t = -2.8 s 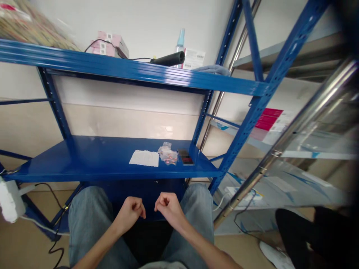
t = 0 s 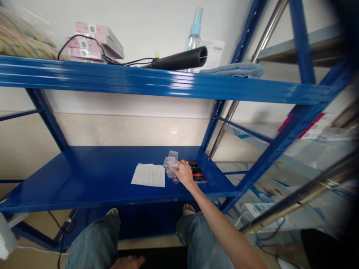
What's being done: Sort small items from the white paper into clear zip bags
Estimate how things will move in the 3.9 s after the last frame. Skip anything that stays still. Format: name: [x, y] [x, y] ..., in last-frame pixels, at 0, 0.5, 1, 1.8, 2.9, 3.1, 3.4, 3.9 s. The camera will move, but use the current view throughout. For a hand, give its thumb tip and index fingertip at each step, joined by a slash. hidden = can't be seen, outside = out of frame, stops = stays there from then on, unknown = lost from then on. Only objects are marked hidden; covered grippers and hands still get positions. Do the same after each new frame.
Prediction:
clear zip bag: [173, 167] [172, 171] [150, 248] [146, 260] [150, 255] [150, 251] [150, 240] [152, 239]
right hand: [173, 167]/[175, 164] [173, 176]/[169, 177] [157, 240]/[156, 247] [146, 262]/[148, 253] [152, 261]/[151, 248] [156, 254]/[152, 248] [160, 242]/[159, 236] [162, 233]/[157, 227]

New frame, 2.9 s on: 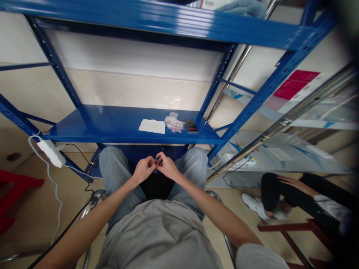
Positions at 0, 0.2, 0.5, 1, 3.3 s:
clear zip bag: [155, 163] [155, 161] [156, 154] [157, 155] [153, 156]
left hand: [154, 165]/[154, 166] [153, 163]/[151, 165] [149, 153]/[149, 152] [152, 157]/[152, 157] [152, 157]/[151, 159]
right hand: [157, 164]/[156, 159] [160, 163]/[157, 159] [162, 153]/[162, 153] [164, 150]/[160, 150] [156, 154]/[154, 158]

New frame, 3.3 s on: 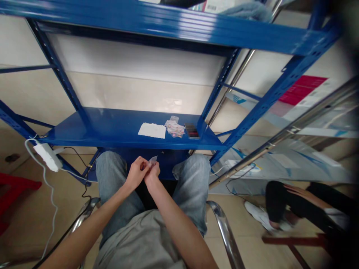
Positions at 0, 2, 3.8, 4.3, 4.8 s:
clear zip bag: [152, 162] hidden [106, 124] stops
clear zip bag: hidden [173, 125] [174, 125] [170, 126] [158, 167]
right hand: [155, 160]/[153, 164] [152, 122]/[154, 126] [175, 126]/[175, 125] [176, 124]/[173, 125] [164, 161]/[164, 157]

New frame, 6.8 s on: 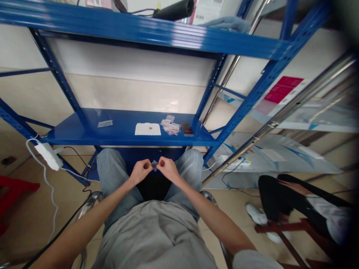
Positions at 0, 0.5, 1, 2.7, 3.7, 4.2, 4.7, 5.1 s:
clear zip bag: [155, 165] [154, 164] [155, 159] [151, 160] [114, 121] [120, 124] [125, 126] [125, 126]
left hand: [152, 165]/[151, 169] [151, 164]/[150, 167] [149, 160]/[150, 159] [151, 160]/[153, 161] [115, 121]/[113, 122] [122, 127]/[120, 123] [137, 130]/[135, 120] [143, 141]/[142, 131]
right hand: [158, 165]/[159, 166] [158, 164]/[157, 162] [160, 159]/[160, 156] [153, 153]/[152, 161] [152, 118]/[153, 123] [150, 123]/[151, 126] [152, 121]/[152, 125] [165, 124]/[166, 123]

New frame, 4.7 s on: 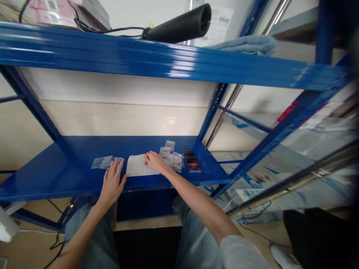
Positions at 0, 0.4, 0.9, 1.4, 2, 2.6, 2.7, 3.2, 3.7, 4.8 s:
clear zip bag: [165, 152] [163, 153] [164, 148] [162, 158] [157, 158] [146, 210] [149, 224] [149, 241] [137, 246] [147, 245]
left hand: [125, 174]/[123, 160] [132, 194]/[132, 178] [132, 207]/[137, 192] [133, 209]/[139, 194] [133, 209]/[139, 194] [146, 219]/[148, 226] [147, 231]/[149, 238] [149, 244]/[150, 250] [140, 243]/[139, 248] [142, 254]/[142, 259]
right hand: [146, 155]/[147, 160] [163, 156]/[163, 155] [166, 148]/[162, 144] [159, 162]/[160, 161] [154, 158]/[153, 159] [146, 197]/[145, 198] [148, 213]/[148, 213] [149, 232]/[149, 228] [153, 232]/[153, 227] [152, 250]/[152, 245]

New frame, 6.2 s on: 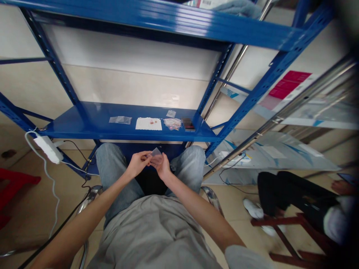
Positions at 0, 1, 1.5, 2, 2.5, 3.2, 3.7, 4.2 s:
clear zip bag: [155, 157] [148, 154] [120, 122] [121, 119] stops
clear zip bag: hidden [172, 121] [172, 121] [172, 121] [172, 121] [170, 123] [173, 118] [160, 151]
left hand: [153, 157]/[153, 153] [147, 150]/[148, 152] [124, 118]/[121, 119] [135, 119]/[134, 113] [156, 129]/[157, 121] [149, 123]/[149, 117] [147, 145]/[149, 138] [151, 154]/[154, 153]
right hand: [163, 151]/[157, 156] [151, 157]/[150, 161] [156, 113]/[159, 118] [153, 107]/[155, 110] [153, 107]/[153, 111] [172, 125]/[173, 120] [176, 114]/[177, 114] [166, 149]/[168, 148]

